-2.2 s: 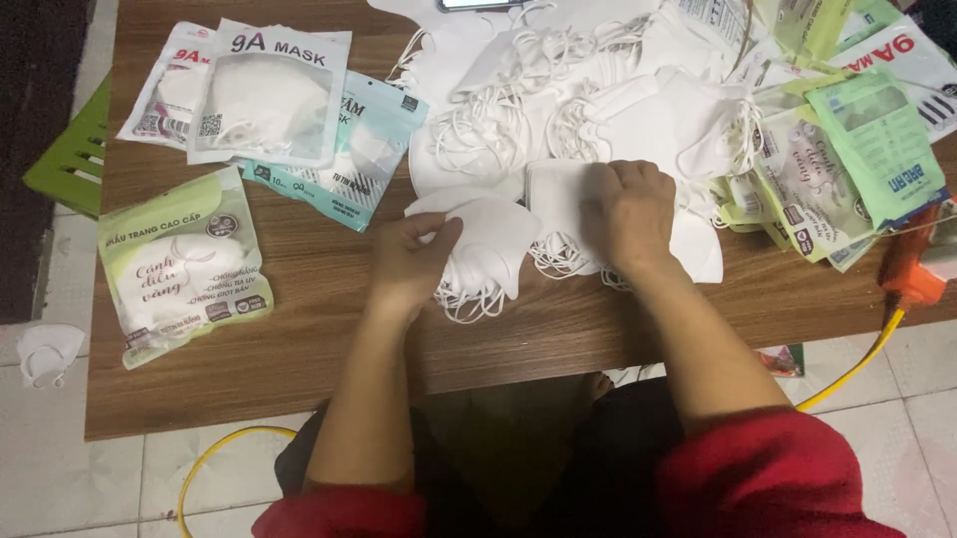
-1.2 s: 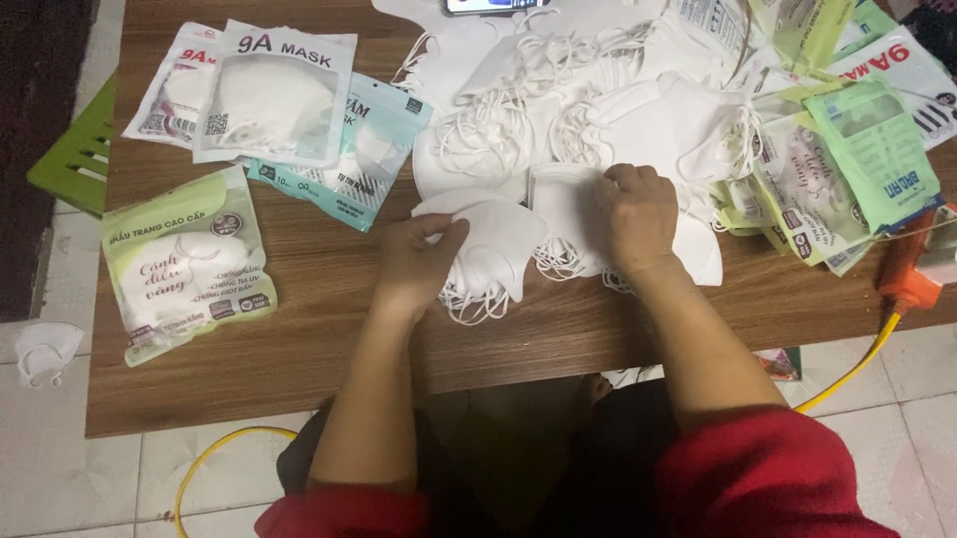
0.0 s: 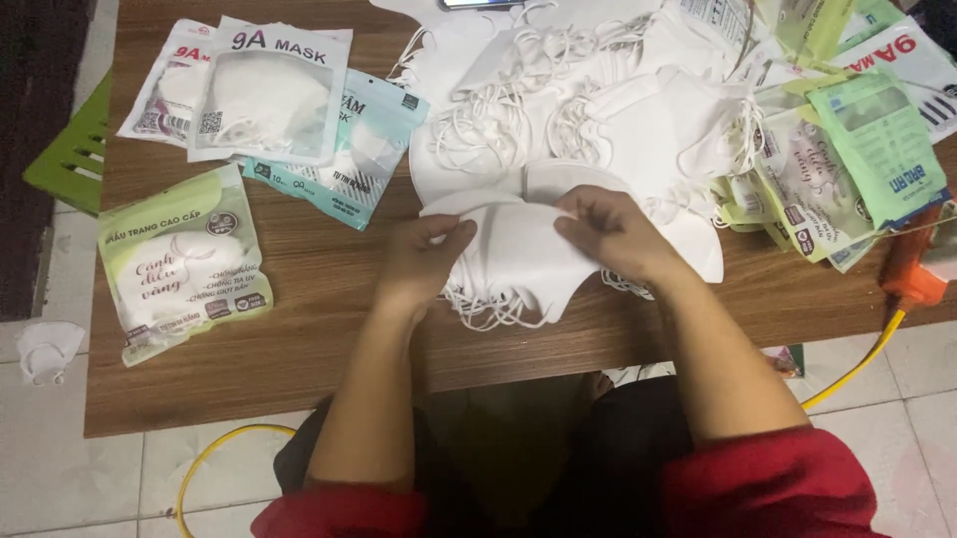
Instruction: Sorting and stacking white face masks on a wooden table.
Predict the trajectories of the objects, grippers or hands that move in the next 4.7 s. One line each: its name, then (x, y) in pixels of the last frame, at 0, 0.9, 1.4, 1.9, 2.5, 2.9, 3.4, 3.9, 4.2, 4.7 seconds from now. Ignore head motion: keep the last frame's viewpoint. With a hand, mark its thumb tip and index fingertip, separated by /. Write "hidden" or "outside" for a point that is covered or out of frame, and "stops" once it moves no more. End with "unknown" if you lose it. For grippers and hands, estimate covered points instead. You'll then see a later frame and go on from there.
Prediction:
stack of white face masks: (476, 262) (492, 265) (489, 253) (487, 252) (473, 258) (487, 261) (499, 256) (495, 256) (494, 255) (485, 254)
white folded face mask: (565, 181) (565, 181) (561, 198) (565, 203) (528, 252) (520, 260) hidden hidden hidden hidden
small bunch of white masks: hidden hidden hidden hidden (559, 178) (559, 178) (559, 178) (560, 198) (563, 201) (592, 171)
right hand: (565, 223)/(553, 218) (543, 236)/(534, 231) (578, 206)/(588, 174) (597, 186)/(595, 177) (559, 222)/(556, 215) (541, 230)/(542, 225) (550, 213)/(553, 204) (591, 206)/(597, 173) (595, 198)/(596, 181) (643, 154)/(650, 146)

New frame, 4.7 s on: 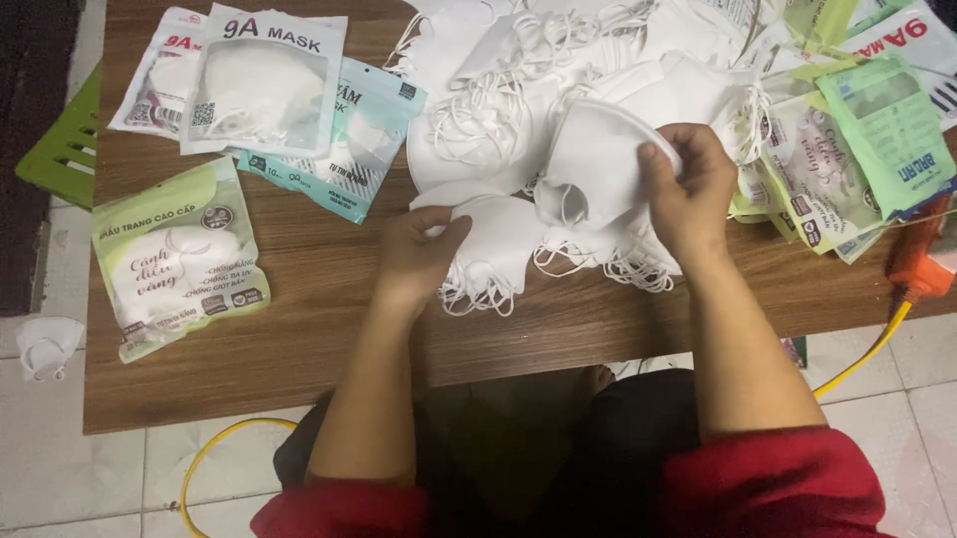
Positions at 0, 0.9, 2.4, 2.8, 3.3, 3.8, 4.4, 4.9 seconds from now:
stack of white face masks: (486, 250) (479, 261) (503, 255) (507, 263) (506, 270) (506, 273) (498, 255) (495, 276)
small bunch of white masks: (595, 164) (531, 245) (522, 246) hidden hidden hidden hidden hidden
white folded face mask: hidden hidden hidden hidden hidden (513, 267) (586, 276) (527, 275)
left hand: (462, 218)/(460, 218) (480, 218)/(466, 218) (469, 217)/(468, 218) (482, 223)/(477, 224) (482, 224)/(477, 225) (482, 226)/(479, 227) (480, 223)/(474, 223) (487, 233)/(483, 229)
right hand: (648, 146)/(655, 139) (558, 212)/(558, 195) (539, 214)/(543, 183) (535, 224)/(534, 202) (523, 232)/(518, 210) (515, 234)/(513, 216) (591, 232)/(596, 212) (532, 236)/(530, 216)

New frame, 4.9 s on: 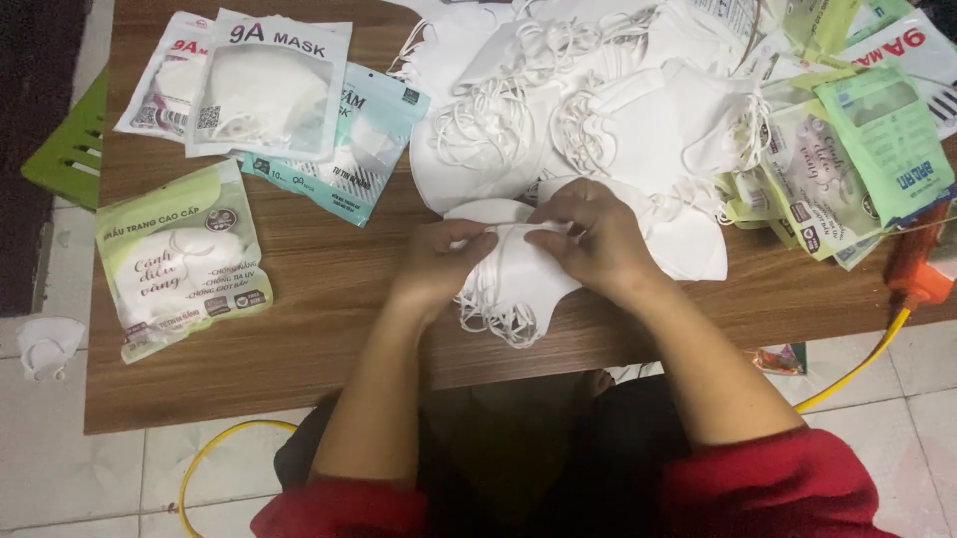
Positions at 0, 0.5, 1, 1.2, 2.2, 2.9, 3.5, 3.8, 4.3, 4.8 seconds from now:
stack of white face masks: (496, 278) (486, 269) (501, 281) (509, 287) (522, 263) (488, 259) (499, 256) (485, 253) (370, 194) (353, 191)
white folded face mask: (528, 278) (546, 299) (536, 284) (530, 284) hidden hidden hidden hidden hidden hidden
white folded face mask: hidden hidden (590, 193) (590, 193) (586, 199) (561, 249) (509, 248) hidden hidden hidden
thin bundle of white masks: hidden hidden hidden hidden hidden hidden hidden hidden (476, 223) (459, 239)
left hand: (489, 235)/(485, 231) (489, 232)/(486, 229) (496, 234)/(497, 235) (514, 252)/(498, 245) (494, 229)/(482, 224) (487, 217)/(478, 198) (469, 220)/(471, 211) (472, 228)/(445, 181) (351, 199)/(339, 177) (325, 199)/(315, 185)
right hand: (533, 239)/(532, 219) (549, 254)/(546, 247) (531, 238)/(530, 232) (525, 242)/(526, 236) (594, 207)/(603, 186) (585, 227)/(593, 211) (513, 244)/(530, 207) (502, 251)/(512, 225) (551, 204)/(554, 193) (472, 252)/(495, 204)

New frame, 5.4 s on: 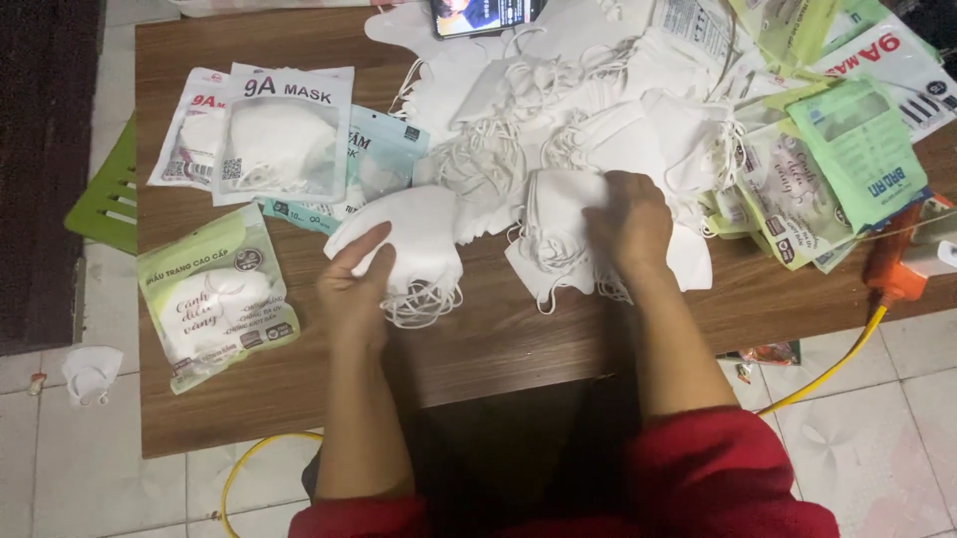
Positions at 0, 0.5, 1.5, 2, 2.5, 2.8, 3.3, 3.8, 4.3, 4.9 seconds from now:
stack of white face masks: (408, 245) (440, 251) (453, 257) (444, 261) (473, 279) (451, 271) (465, 280) (477, 281) (475, 276) (501, 296)
thin bundle of white masks: (568, 217) (567, 211) (560, 224) (560, 211) (487, 267) hidden hidden hidden hidden hidden
left hand: (389, 247)/(377, 227) (434, 243)/(427, 235) (431, 252)/(437, 255) (419, 248)/(422, 250) (448, 253)/(447, 253) (429, 257)/(404, 228) (409, 239)/(440, 247) (418, 230)/(445, 234) (440, 240)/(440, 246) (517, 330)/(487, 237)
right hand: (594, 216)/(612, 178) (596, 186)/(608, 178) (580, 215)/(590, 185) (592, 190)/(599, 182) (505, 244)/(510, 231) (495, 266)/(475, 225) (477, 304)/(479, 257) (482, 281)/(494, 264) (486, 293)/(500, 275) (518, 310)/(499, 280)

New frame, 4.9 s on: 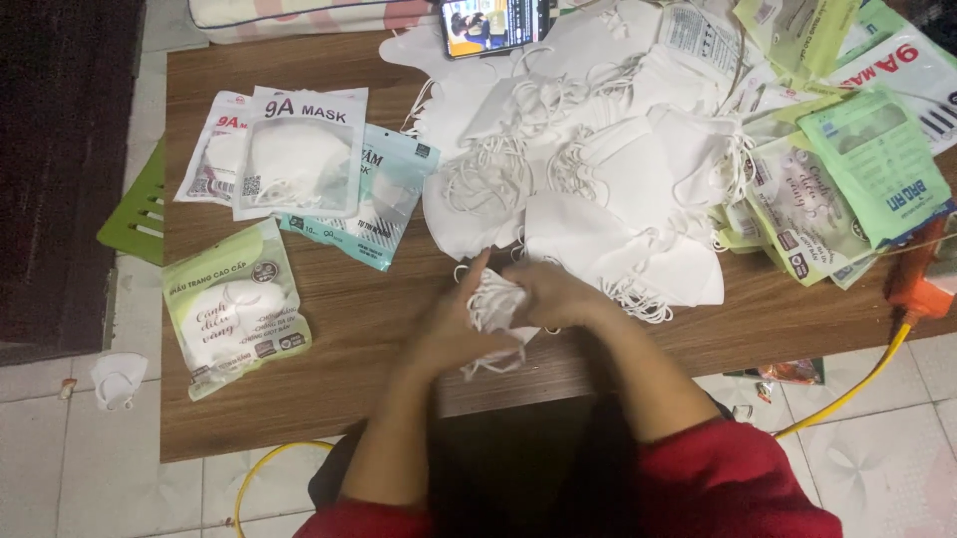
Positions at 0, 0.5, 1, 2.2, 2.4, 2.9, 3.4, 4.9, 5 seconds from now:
stack of white face masks: (496, 306) (474, 283) stops
left hand: (511, 340)/(483, 248) (445, 267)/(452, 252) (439, 272)/(454, 251) (443, 274)/(455, 252) stops
right hand: (514, 320)/(496, 290) (517, 267)/(509, 228) (514, 269)/(515, 222) (503, 270)/(497, 259) (508, 267)/(501, 249) (500, 275)/(493, 255) (501, 275)/(496, 244) (501, 273)/(498, 244) (500, 272)/(502, 223)

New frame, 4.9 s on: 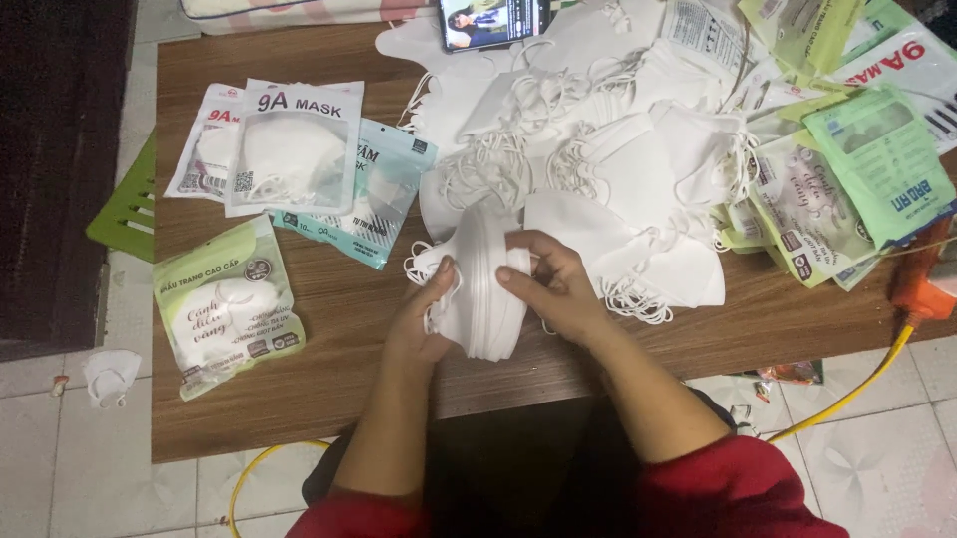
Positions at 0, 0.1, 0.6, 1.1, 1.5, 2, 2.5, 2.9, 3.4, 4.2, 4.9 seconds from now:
stack of white face masks: (481, 282) (483, 283) (482, 282) (482, 279) (481, 279) (482, 279) (482, 279) (482, 278) (487, 277) (519, 234) (467, 265)
left hand: (447, 271)/(462, 253) (448, 272)/(463, 254) (449, 270)/(466, 252) (449, 271)/(462, 254) (447, 270)/(463, 253) (449, 270)/(464, 252) (450, 269)/(464, 249) (450, 271)/(463, 253) (459, 266)/(465, 251) (504, 286)/(491, 268) (451, 291)/(439, 256)
right hand: (503, 273)/(500, 244) (502, 273)/(505, 223) (496, 280)/(489, 247) (502, 270)/(490, 250) (496, 284)/(492, 244) (497, 277)/(491, 246) (504, 270)/(493, 242) (503, 272)/(491, 243) (503, 272)/(511, 208) (557, 240)/(586, 175) (511, 278)/(504, 244)

